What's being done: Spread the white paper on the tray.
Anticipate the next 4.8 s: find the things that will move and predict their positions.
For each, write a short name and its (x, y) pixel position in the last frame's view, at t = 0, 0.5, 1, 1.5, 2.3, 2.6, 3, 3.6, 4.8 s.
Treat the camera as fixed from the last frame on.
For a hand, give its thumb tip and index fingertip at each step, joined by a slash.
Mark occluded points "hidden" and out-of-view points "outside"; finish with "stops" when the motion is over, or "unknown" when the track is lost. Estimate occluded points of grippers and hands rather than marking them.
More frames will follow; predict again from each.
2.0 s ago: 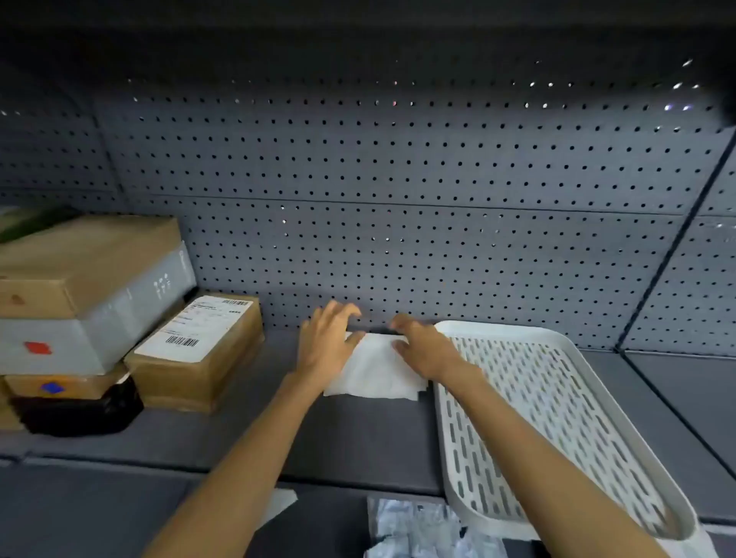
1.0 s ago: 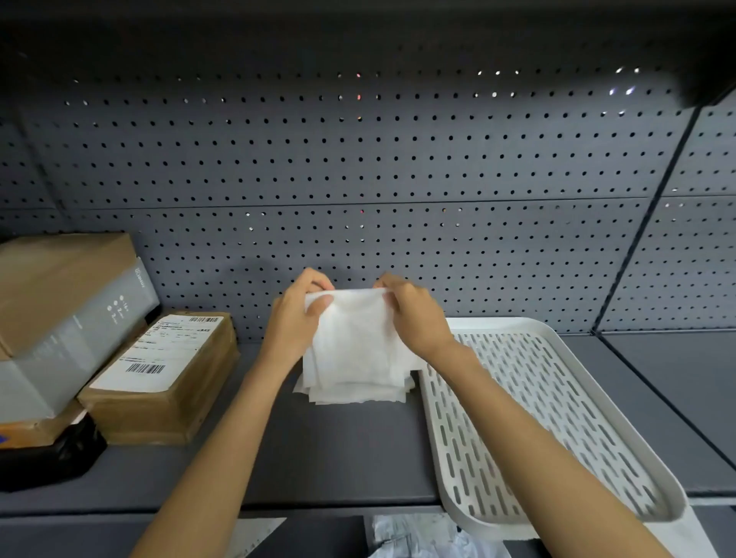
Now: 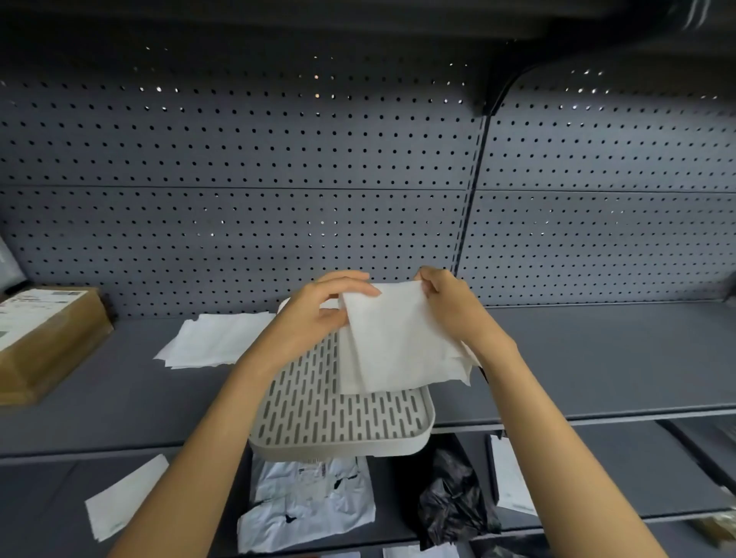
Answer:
white paper sheet: (400, 338) (361, 329) (343, 329) (353, 288) (337, 340) (343, 352) (351, 358) (365, 300) (350, 335)
left hand: (347, 312)/(378, 296) (354, 280)/(346, 301) (333, 275)/(317, 249) (355, 295)/(357, 267) (338, 262)/(303, 295) (347, 270)/(306, 298) (352, 281)/(347, 298) (344, 272)/(350, 293) (294, 270)/(309, 259)
right hand: (438, 287)/(426, 300) (409, 240)/(413, 294) (386, 253)/(386, 242) (390, 243)/(362, 242) (366, 253)/(361, 263) (363, 268)/(360, 277) (378, 275)/(366, 284) (401, 222)/(389, 232) (446, 231)/(432, 217)

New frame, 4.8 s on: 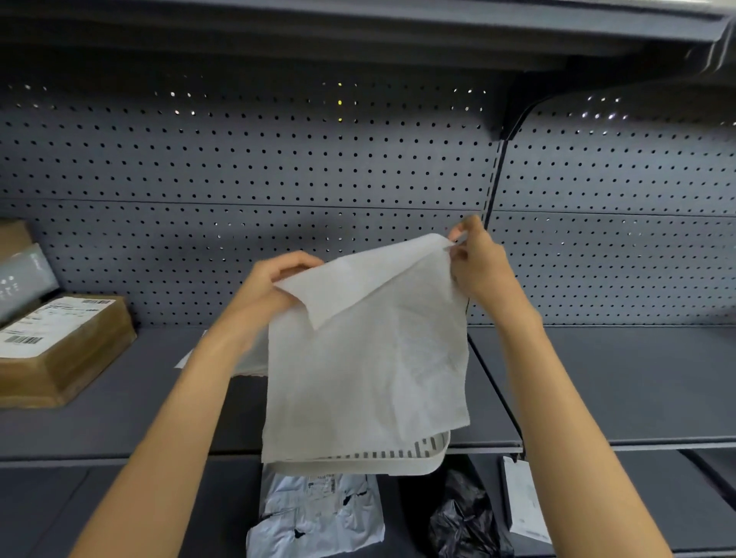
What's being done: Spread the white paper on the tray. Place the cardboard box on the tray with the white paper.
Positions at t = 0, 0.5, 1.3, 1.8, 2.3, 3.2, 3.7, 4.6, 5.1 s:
white paper sheet: (370, 354) (351, 383) (355, 399) (356, 397) (357, 400) (355, 386) stops
left hand: (317, 289)/(332, 278) (313, 263)/(317, 277) (311, 309)/(290, 312) (308, 313)/(307, 289) (351, 348)/(347, 327) (351, 385)/(344, 353) (246, 335)/(258, 313) (49, 318)/(64, 282) (62, 322)/(78, 299)
right hand: (466, 253)/(451, 239) (467, 245)/(444, 225) (423, 303)/(425, 304) (411, 312)/(399, 308) (357, 346)/(370, 326) (365, 381)/(389, 348) (284, 338)/(295, 307) (89, 334)/(79, 303) (93, 333)/(84, 314)

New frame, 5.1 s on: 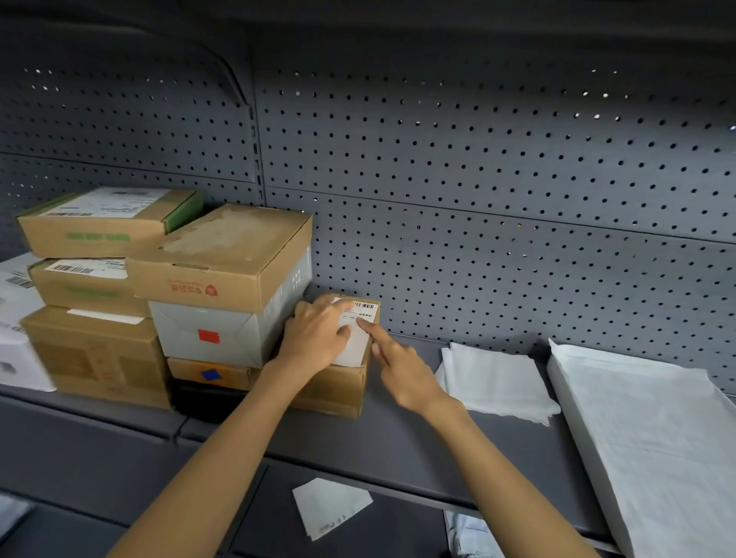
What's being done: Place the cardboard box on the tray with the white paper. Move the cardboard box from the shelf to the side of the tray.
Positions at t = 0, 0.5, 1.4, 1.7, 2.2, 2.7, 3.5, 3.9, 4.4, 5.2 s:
taped brown box with white label: (338, 357) (390, 368) (488, 325) (556, 329) (698, 368) outside (719, 447) (726, 452) (711, 447) (711, 447)
brown and grey box stack with red sticker: (225, 288) (225, 288) (225, 288) (225, 288) (225, 288) (225, 288) (225, 288) (225, 288) (225, 288) (249, 287)
left hand: (343, 325)/(349, 301) (363, 322)/(364, 285) (504, 259)/(466, 223) (560, 270)/(533, 251) (702, 304)/(696, 300) (692, 389)/(706, 386) (734, 402)/(713, 397) (707, 397)/(648, 364) (491, 344)/(479, 362) (123, 256)/(125, 242)
right hand: (376, 343)/(360, 319) (429, 345)/(426, 324) (545, 293)/(511, 279) (631, 297)/(582, 287) outside/(717, 348) outside outside/(734, 377) (727, 392)/(708, 360) (524, 315)/(528, 343) (239, 257)/(281, 236)

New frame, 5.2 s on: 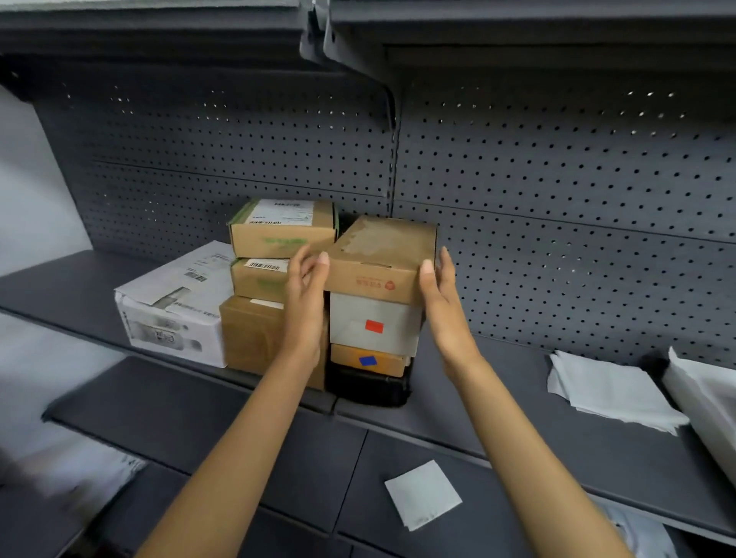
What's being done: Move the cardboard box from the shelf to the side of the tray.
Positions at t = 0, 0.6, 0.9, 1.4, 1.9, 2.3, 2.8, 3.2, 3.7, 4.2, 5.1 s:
brown and grey box stack with red sticker: (379, 288) (388, 287) (429, 267) (584, 285) outside outside outside outside outside outside outside
left hand: (325, 256)/(313, 245) (342, 250)/(347, 243) (383, 219)/(383, 204) (588, 239)/(557, 216) outside outside outside outside outside outside (654, 497)/(662, 474)
right hand: (426, 260)/(444, 243) (418, 256)/(423, 260) (476, 254)/(447, 264) (715, 268)/(649, 273) outside unknown

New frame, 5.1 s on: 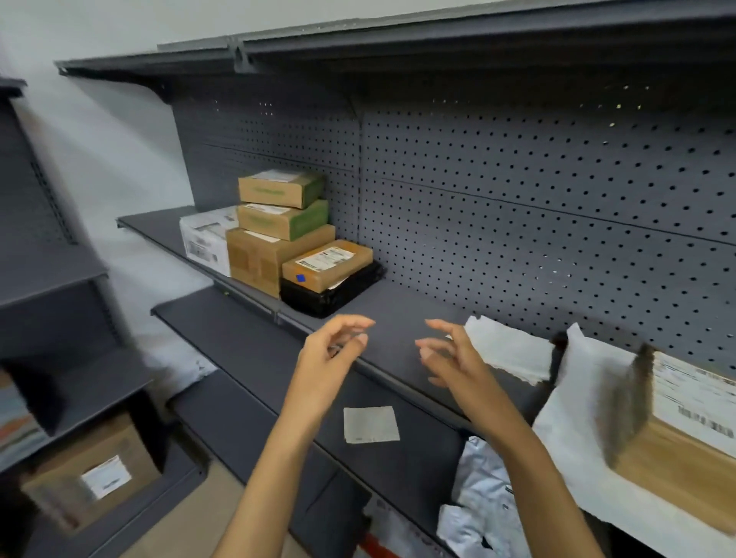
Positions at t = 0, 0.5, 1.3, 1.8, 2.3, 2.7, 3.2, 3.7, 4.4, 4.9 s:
orange-taped box with black parcel: (329, 276) (329, 276) (345, 278) (345, 282) (355, 267) (406, 292) (641, 411) hidden hidden hidden
left hand: (365, 336)/(376, 326) (307, 277)/(301, 252) (315, 268)/(309, 257) (316, 264)/(319, 260) (314, 249)/(327, 245) (362, 277)/(376, 262) (584, 392)/(599, 353) unknown
right hand: (421, 346)/(420, 322) (330, 294)/(344, 264) (336, 274)/(359, 254) (335, 275)/(362, 265) (346, 256)/(379, 250) (401, 293)/(432, 281) (686, 453)/outside unknown

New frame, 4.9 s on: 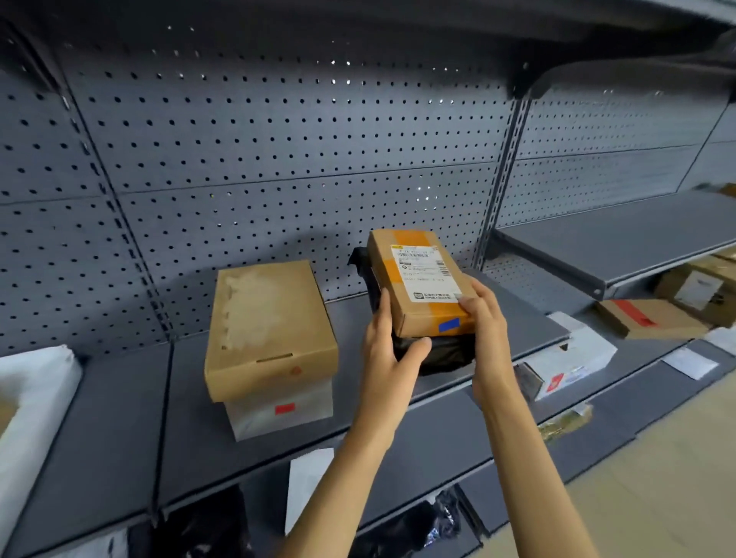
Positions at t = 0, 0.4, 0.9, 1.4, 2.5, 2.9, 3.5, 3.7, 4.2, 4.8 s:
orange-taped box with black parcel: (421, 296) (388, 320) (379, 326) (372, 334) hidden hidden hidden hidden hidden hidden
left hand: (429, 336)/(389, 284) (392, 334)/(360, 311) (372, 338)/(354, 322) (379, 382)/(354, 347) unknown
right hand: (461, 298)/(455, 278) (411, 323)/(411, 305) (396, 324)/(401, 307) (381, 316)/(382, 286) unknown

